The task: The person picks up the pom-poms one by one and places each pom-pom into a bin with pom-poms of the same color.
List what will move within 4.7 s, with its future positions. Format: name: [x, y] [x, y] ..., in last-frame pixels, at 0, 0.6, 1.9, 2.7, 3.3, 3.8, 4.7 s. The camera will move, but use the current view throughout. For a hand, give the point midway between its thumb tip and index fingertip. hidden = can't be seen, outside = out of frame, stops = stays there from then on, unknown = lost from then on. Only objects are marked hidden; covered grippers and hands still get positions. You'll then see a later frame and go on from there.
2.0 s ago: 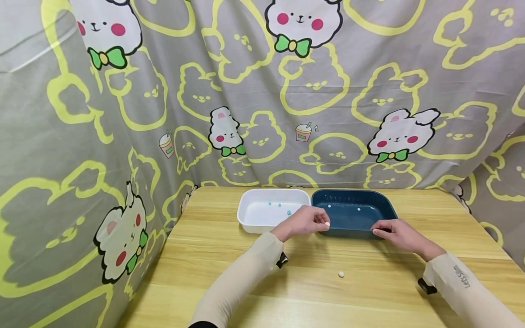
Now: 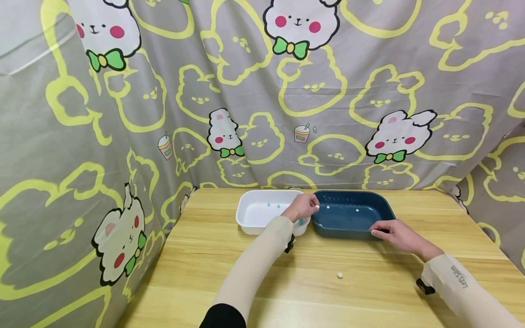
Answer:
left hand: [320, 209] [321, 209] [328, 217] [342, 260] [344, 275] [345, 278] [342, 281]

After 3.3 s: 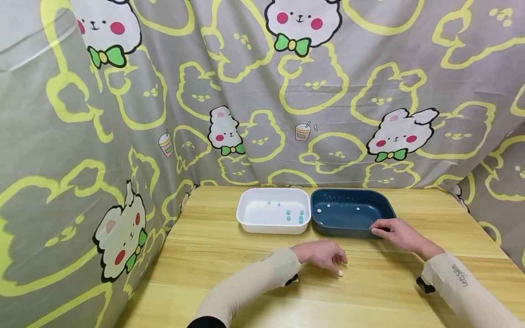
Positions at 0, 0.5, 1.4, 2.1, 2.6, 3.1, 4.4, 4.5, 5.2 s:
white pom-pom: [340, 273] [341, 273] [341, 273] [340, 270] [342, 265] [345, 256] [347, 221] [346, 220] [343, 214]
left hand: [345, 274] [345, 277] [342, 280] [341, 276] [344, 271] [348, 262] [352, 225] [351, 224] [347, 217]

